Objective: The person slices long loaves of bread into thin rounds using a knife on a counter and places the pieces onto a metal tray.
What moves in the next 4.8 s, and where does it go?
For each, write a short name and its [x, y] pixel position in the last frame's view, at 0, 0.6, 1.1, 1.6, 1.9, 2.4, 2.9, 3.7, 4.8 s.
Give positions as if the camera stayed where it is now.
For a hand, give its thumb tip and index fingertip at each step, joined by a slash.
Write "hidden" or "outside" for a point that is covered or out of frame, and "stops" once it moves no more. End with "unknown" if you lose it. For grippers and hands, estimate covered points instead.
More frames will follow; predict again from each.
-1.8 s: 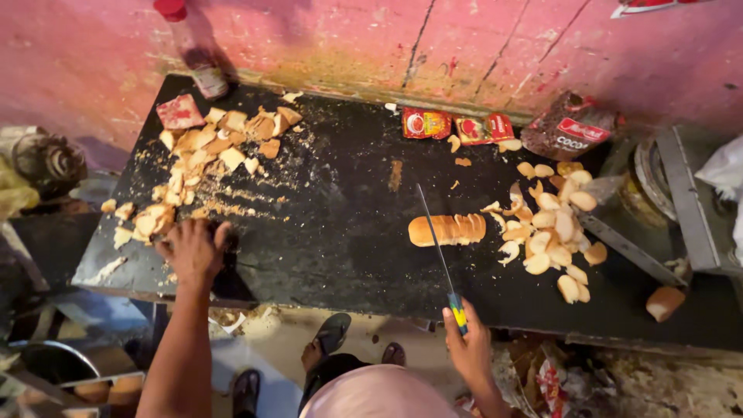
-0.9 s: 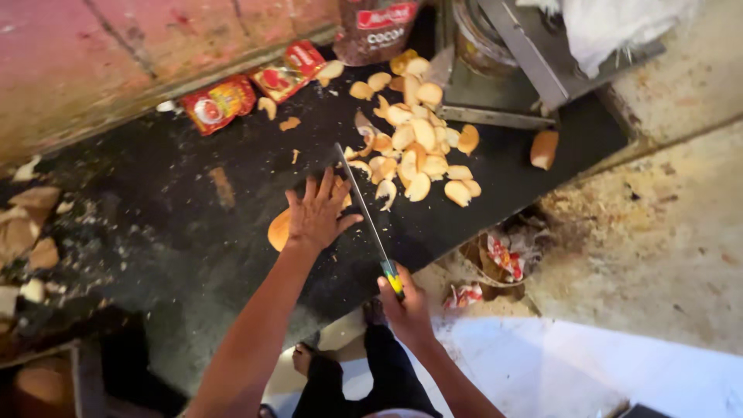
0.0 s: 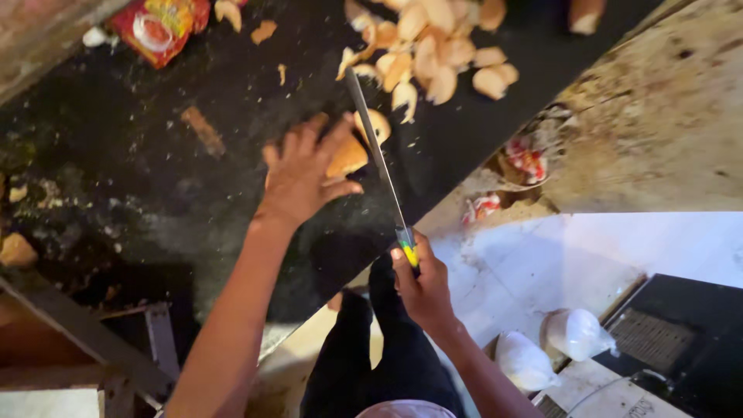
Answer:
long knife with yellow-green handle: [385, 180] [322, 189] [319, 187] [310, 173] [336, 223] [318, 189] [319, 192] [324, 189] [319, 205]
left hand: [349, 189]/[336, 128] [304, 180]/[291, 157] [305, 183]/[295, 164] [303, 182]/[291, 160] [302, 183]/[288, 161] [295, 181]/[289, 159] [295, 183]/[288, 163] [290, 182]/[284, 164] [286, 184]/[282, 171]
right hand: [394, 251]/[399, 227] [337, 251]/[334, 215] [332, 252]/[331, 212] [327, 239]/[325, 203] [348, 282]/[348, 245] [328, 255]/[329, 217] [331, 266]/[331, 228] [329, 263]/[331, 226] [325, 271]/[323, 233]

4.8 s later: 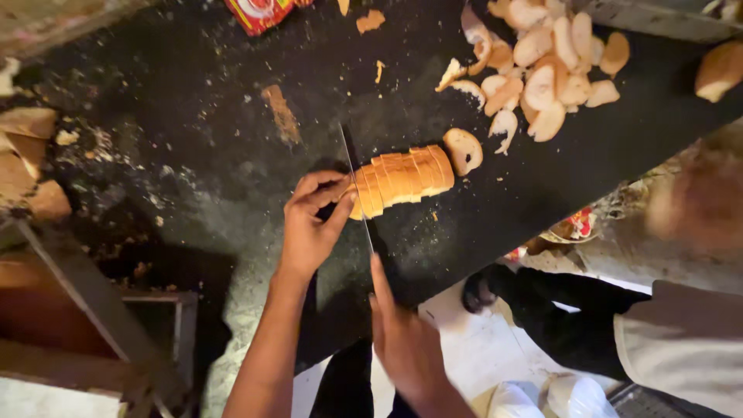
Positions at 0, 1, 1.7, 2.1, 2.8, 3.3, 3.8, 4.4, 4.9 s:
long knife with yellow-green handle: [366, 221] [338, 216] [338, 198] [375, 242] [481, 31] stops
short, partly sliced bread loaf: [401, 180] [408, 178] [408, 178] [408, 178] [414, 173] [318, 240] outside outside outside
small bread heel slice: hidden [338, 211] [346, 211] [298, 192] [263, 203] stops
left hand: [349, 195]/[348, 179] [331, 240]/[329, 227] [335, 237]/[334, 226] [299, 217]/[291, 205] [407, 239]/[384, 175] [280, 360]/[248, 334] outside outside outside
right hand: [373, 305]/[383, 261] [354, 341]/[358, 293] [366, 327]/[368, 281] [413, 362]/[430, 312] [447, 203]/[464, 140] [355, 312]/[320, 278] outside outside [210, 382]/[173, 374]

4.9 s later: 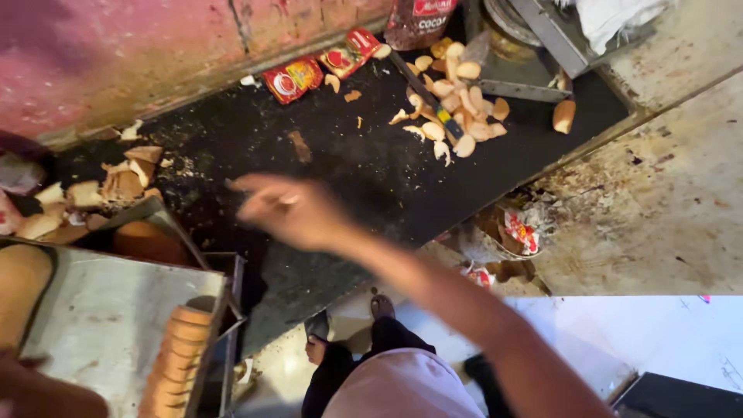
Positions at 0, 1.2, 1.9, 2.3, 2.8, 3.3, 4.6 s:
long knife with yellow-green handle: [427, 98] [387, 112] [431, 162] [387, 179] [391, 198] [404, 221] [398, 209]
long golden bread loaf: hidden [248, 358] [327, 212] [318, 222] [318, 223] [318, 223] [320, 217]
left hand: [134, 376]/[57, 344] [307, 337]/[257, 312] [367, 214]/[347, 172] [371, 174]/[354, 166] [372, 172]/[354, 167] [370, 174]/[353, 171] [365, 172]/[348, 171]
right hand: [265, 213]/[249, 206] [391, 151]/[395, 139] [440, 212]/[450, 192] [411, 217]/[406, 192] [423, 237]/[415, 210] [433, 263]/[427, 235] [429, 253]/[423, 224]

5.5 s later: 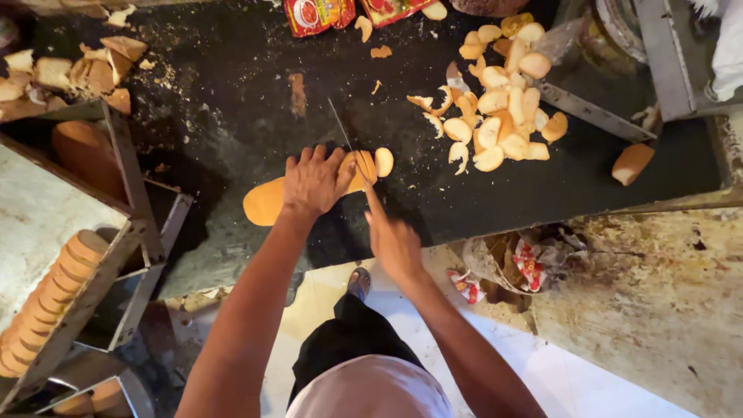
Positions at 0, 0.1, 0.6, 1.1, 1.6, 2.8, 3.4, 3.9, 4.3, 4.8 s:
long knife with yellow-green handle: [354, 157] [354, 156] [359, 167] [372, 210] [374, 217] [361, 194] [358, 205] [359, 201] [338, 168] [344, 193]
left hand: [353, 166]/[339, 159] [352, 166]/[339, 159] [348, 168]/[332, 158] [348, 167]/[333, 158] [346, 169]/[330, 161] [339, 173]/[326, 163] [335, 173]/[324, 164] [336, 177]/[323, 166] [333, 177]/[319, 167] [328, 177]/[316, 163]
right hand: [372, 226]/[375, 193] [371, 225]/[374, 192] [373, 233]/[377, 201] [384, 269]/[386, 237] [388, 275]/[390, 241] [375, 262]/[379, 229] [370, 263]/[370, 230] [373, 268]/[376, 235] [352, 232]/[353, 197] [359, 251]/[357, 219]

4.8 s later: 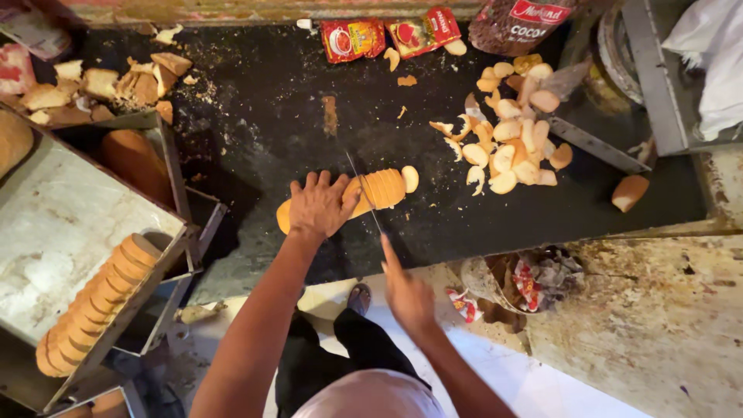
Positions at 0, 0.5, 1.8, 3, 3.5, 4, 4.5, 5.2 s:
long knife with yellow-green handle: [371, 209] [375, 210] [377, 244] [357, 209] [350, 196] [345, 191] [350, 199] [342, 197]
left hand: [357, 193]/[345, 179] [353, 194]/[338, 183] [351, 193]/[337, 185] [347, 195]/[335, 188] [343, 200]/[333, 187] [340, 197]/[332, 190] [336, 198]/[325, 186] [333, 198]/[323, 190]
right hand: [382, 264]/[384, 234] [384, 279]/[391, 244] [386, 301]/[390, 264] [373, 276]/[377, 240] [360, 261]/[366, 225] [359, 263]/[365, 227] [358, 266]/[366, 230] [352, 265]/[358, 231]

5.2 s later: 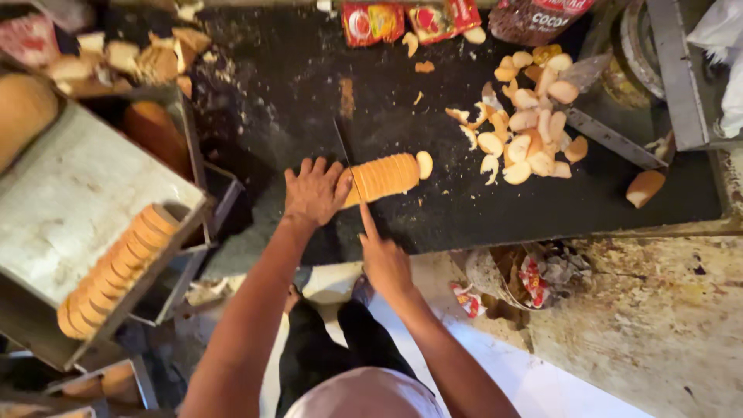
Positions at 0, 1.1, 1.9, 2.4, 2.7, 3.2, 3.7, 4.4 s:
long knife with yellow-green handle: [355, 180] [361, 208] [342, 178] [355, 211] [359, 246] [384, 187] [409, 212] [368, 198]
long golden bread loaf: [354, 183] [355, 186] [351, 182] [351, 178] [353, 190] [363, 181] [380, 191] [378, 190]
left hand: [347, 180]/[336, 172] [343, 180]/[333, 169] [336, 183]/[327, 172] [334, 181]/[325, 169] [333, 193]/[327, 181] [350, 186]/[333, 169] [357, 189]/[349, 182] [361, 192]/[348, 181]
right hand: [364, 248]/[371, 214] [370, 272]/[377, 238] [348, 241]/[357, 203] [361, 264]/[365, 229] [338, 227]/[340, 193] [350, 206]/[359, 173] [404, 273]/[418, 242] [374, 260]/[381, 226]

